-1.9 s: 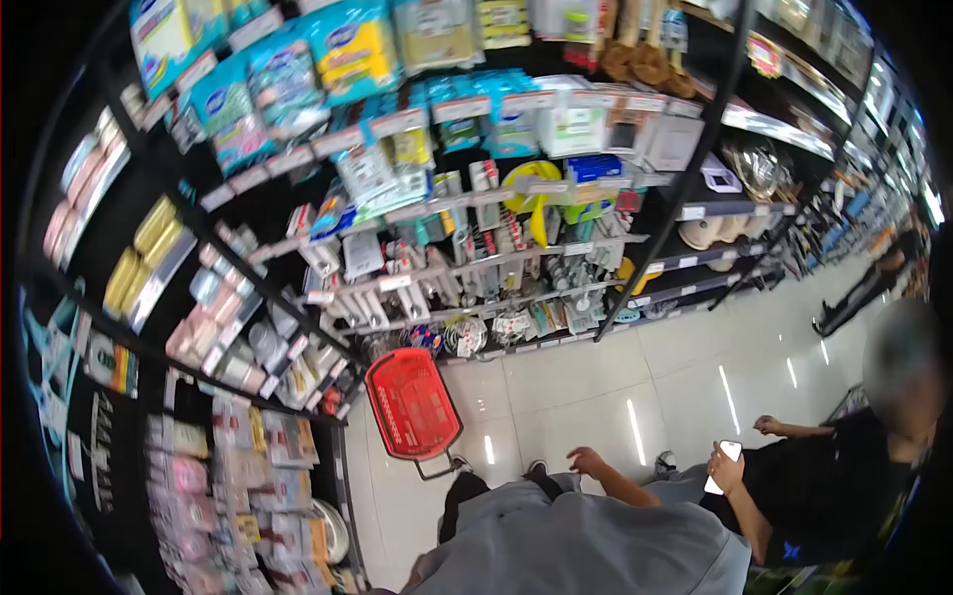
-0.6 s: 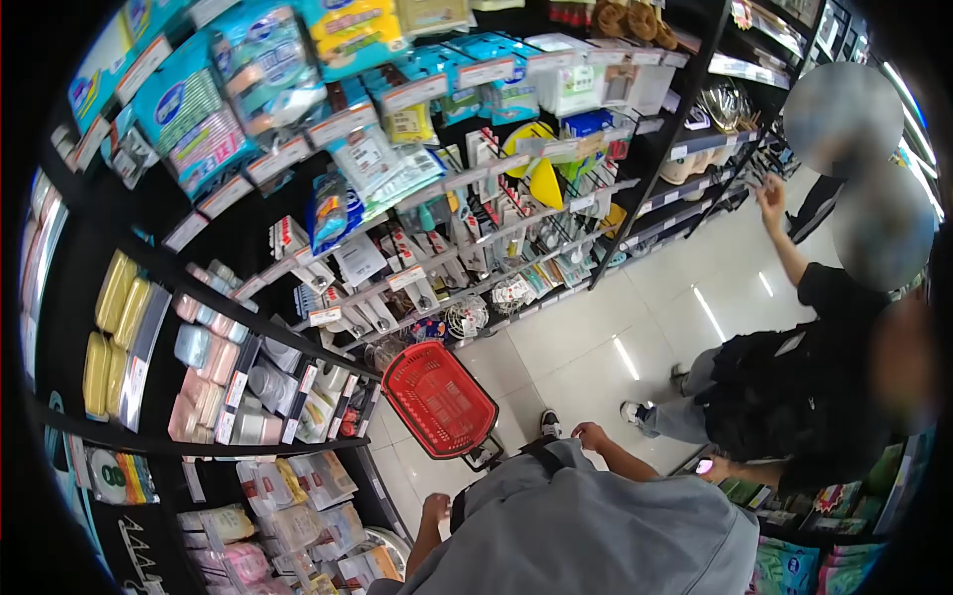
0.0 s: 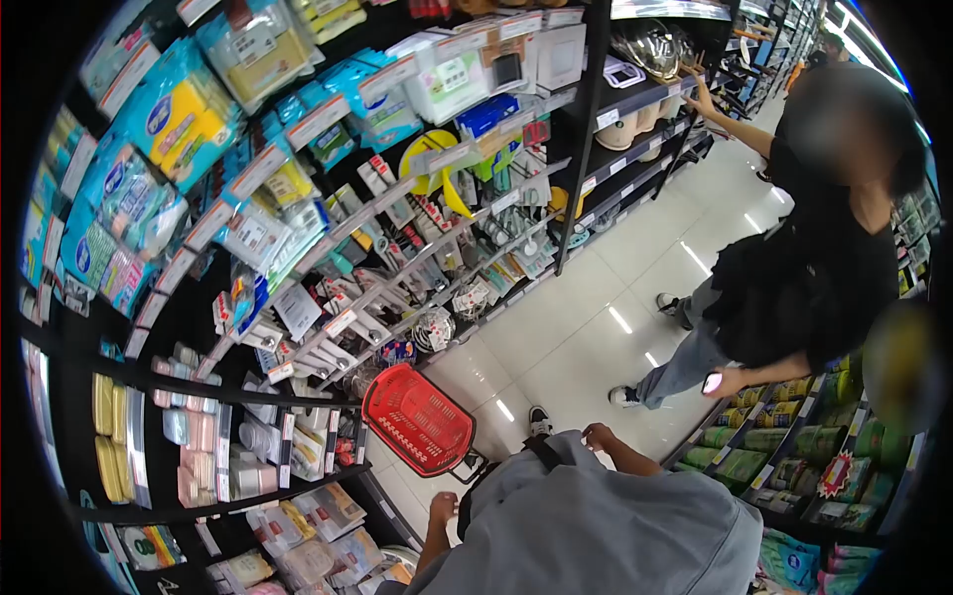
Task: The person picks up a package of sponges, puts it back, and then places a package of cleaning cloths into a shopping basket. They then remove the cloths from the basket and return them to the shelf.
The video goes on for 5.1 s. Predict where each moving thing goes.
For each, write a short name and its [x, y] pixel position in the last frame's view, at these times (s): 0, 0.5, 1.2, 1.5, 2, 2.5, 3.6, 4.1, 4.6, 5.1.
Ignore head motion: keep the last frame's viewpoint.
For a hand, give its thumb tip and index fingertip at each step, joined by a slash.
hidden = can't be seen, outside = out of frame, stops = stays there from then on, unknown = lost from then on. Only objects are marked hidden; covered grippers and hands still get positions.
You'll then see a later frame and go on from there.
left hand: [451, 496]/[457, 497] [469, 460]/[470, 460] [525, 452]/[517, 447] [501, 293]/[451, 268] [545, 274]/[520, 238] [563, 466]/[560, 470] [576, 432]/[567, 432] [535, 498]/[531, 493] [470, 477]/[470, 476] [269, 346]/[257, 344]
right hand: [585, 448]/[580, 439] [606, 441]/[601, 437] [667, 221]/[666, 188] [611, 234]/[572, 209] [653, 142]/[643, 110] [675, 184]/[658, 149] [677, 393]/[676, 396] [626, 385]/[622, 386] [569, 392]/[568, 389] [561, 377]/[557, 372]

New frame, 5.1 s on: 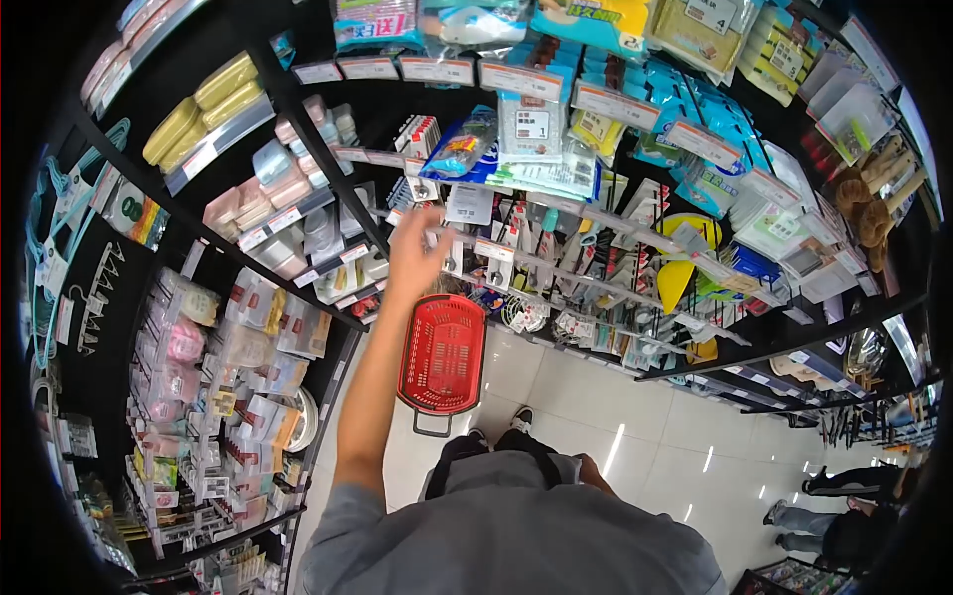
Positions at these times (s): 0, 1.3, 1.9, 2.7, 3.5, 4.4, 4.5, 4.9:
pack of steel wool scourers: [463, 146] [438, 269] [484, 171] [480, 138] stops
large blue pack of striped cleaning cloths: [375, 19] [375, 19] [375, 19] [375, 19] outside outside outside [323, 109]
left hand: [448, 233]/[440, 217] [394, 325]/[364, 281] [396, 332]/[385, 301] [411, 344]/[415, 333] [399, 404]/[400, 403] [389, 343]/[392, 339] [379, 321]/[384, 315] [246, 230]/[254, 192]
right hand: [570, 465]/[572, 458] [400, 308]/[411, 284] [450, 175]/[476, 161] [434, 151]/[449, 128] [343, 43]/outside [305, 44]/[359, 6] [297, 54]/[352, 11] [277, 193]/[320, 127]

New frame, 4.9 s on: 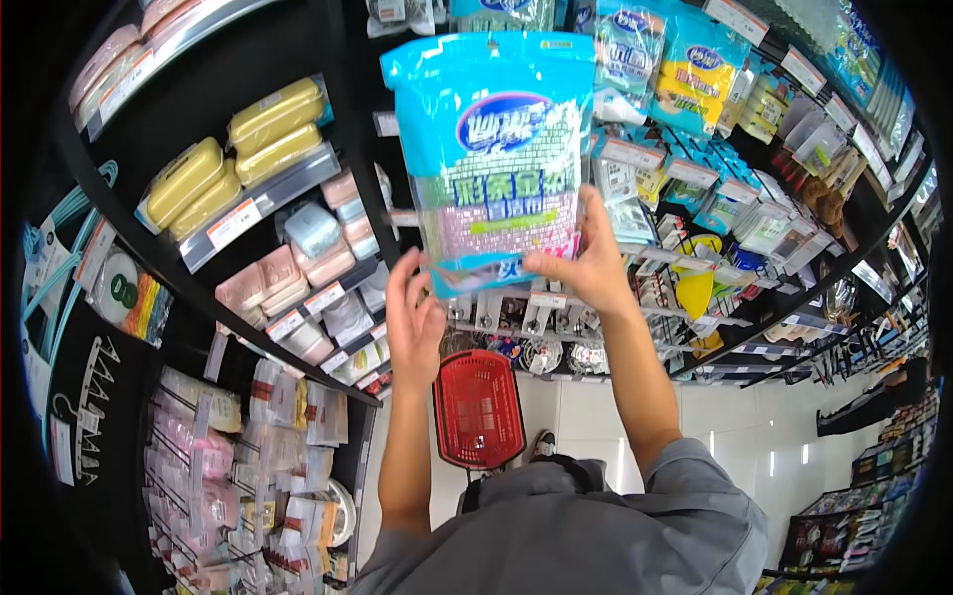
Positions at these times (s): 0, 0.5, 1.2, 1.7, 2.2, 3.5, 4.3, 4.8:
large blue pack of striped cleaning cloths: [496, 167] [497, 218] [258, 134] [254, 116] [240, 117] [231, 119] stops
left hand: [444, 305]/[416, 259] [490, 289]/[448, 238] [234, 176]/[230, 164] [204, 135]/[213, 136] [198, 132]/[209, 137] [524, 441]/[522, 433] [548, 541]/[543, 542] [591, 447]/[589, 443]
right hand: [528, 258]/[556, 190] [540, 305]/[547, 256] [530, 352]/[532, 315] [551, 399]/[556, 378] [604, 470]/[611, 462] [614, 490]/[614, 490] [662, 514]/[659, 511] [673, 488]/[667, 484]

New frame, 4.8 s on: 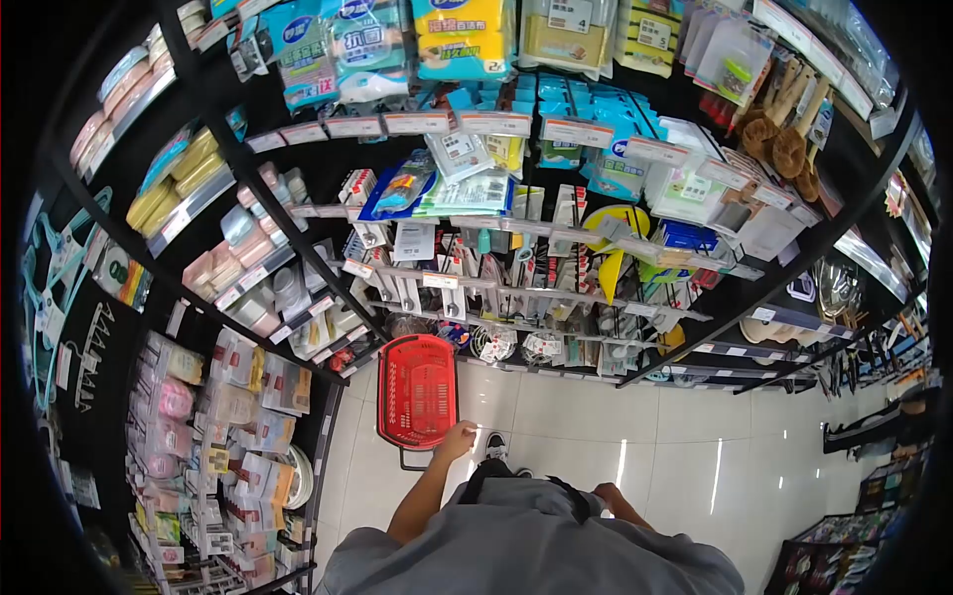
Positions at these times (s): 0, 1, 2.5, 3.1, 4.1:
left hand: [474, 436]/[475, 432] [442, 471]/[441, 469] [446, 412]/[447, 412] [424, 478]/[422, 479] [405, 430]/[406, 430]
right hand: [594, 502]/[589, 495] [579, 520]/[579, 518] [566, 462]/[566, 463] [554, 425]/[555, 425] [361, 70]/[411, 51]

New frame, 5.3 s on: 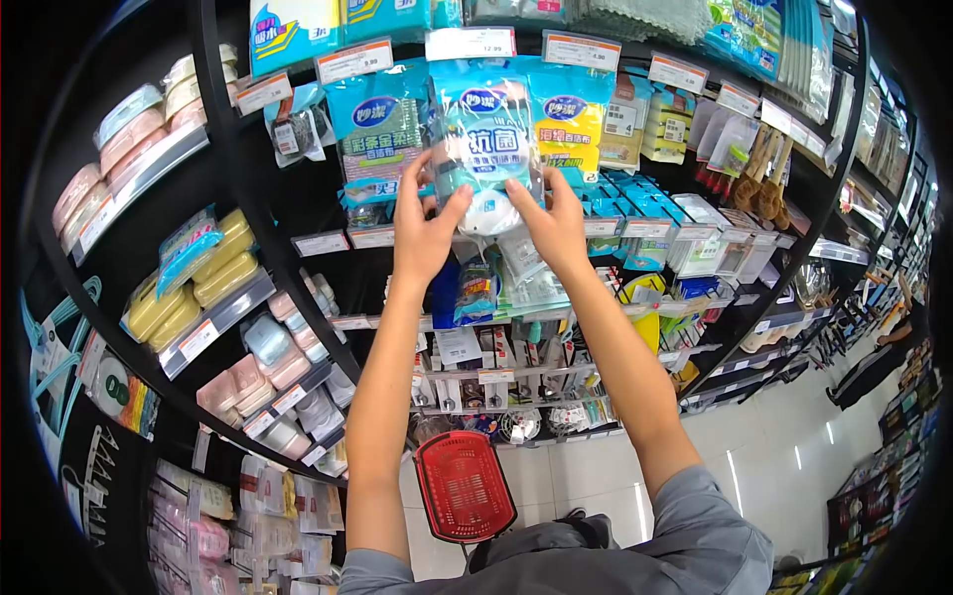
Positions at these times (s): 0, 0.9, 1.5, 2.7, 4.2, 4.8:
blue pack of antibacterial sponges: [485, 149] [461, 462] [484, 477] [461, 487] stops
left hand: [466, 191]/[435, 157] [442, 492]/[421, 472] [461, 498]/[442, 485] [458, 485]/[443, 487] outside [571, 518]/[568, 514]
right hand: [513, 188]/[527, 181] [589, 509]/[591, 509] [538, 493]/[535, 487] [568, 520]/[572, 515] [664, 552]/[661, 548] [656, 542]/[654, 542]

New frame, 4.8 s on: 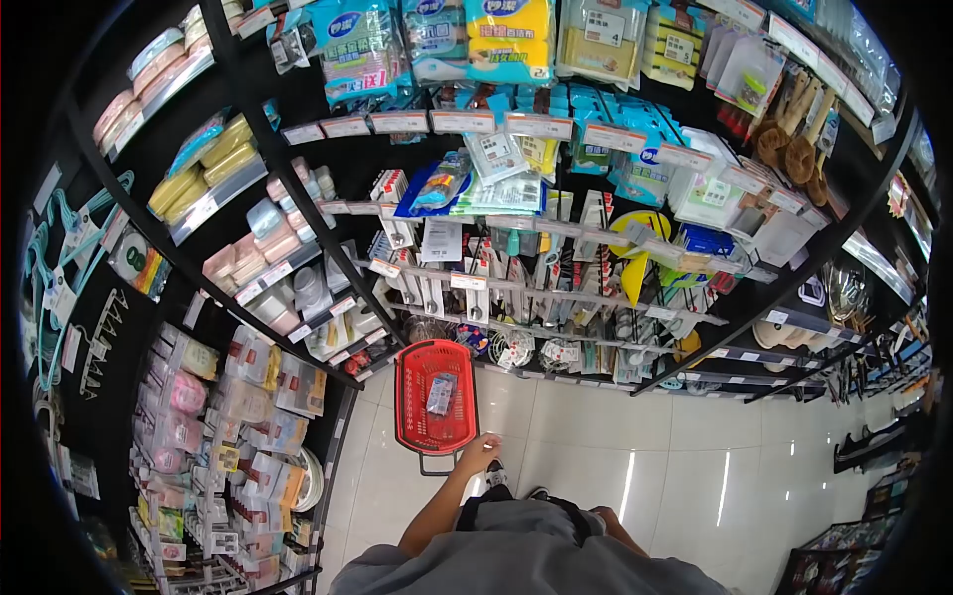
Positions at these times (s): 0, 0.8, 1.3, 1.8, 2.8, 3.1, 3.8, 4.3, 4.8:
left hand: [498, 448]/[497, 444] [465, 476]/[467, 473] [510, 496]/[506, 494] [546, 487]/[542, 484] [490, 477]/[490, 476] [486, 462]/[487, 464] [500, 451]/[500, 451] [487, 466]/[487, 467] [485, 458]/[486, 458]
right hand: [587, 514]/[586, 513] [584, 495]/[588, 495] [632, 505]/[632, 502] [650, 496]/[649, 496] [616, 456]/[618, 452] [606, 452]/[609, 448] [610, 448]/[610, 445] [573, 261]/[573, 253] [516, 187]/[521, 161]

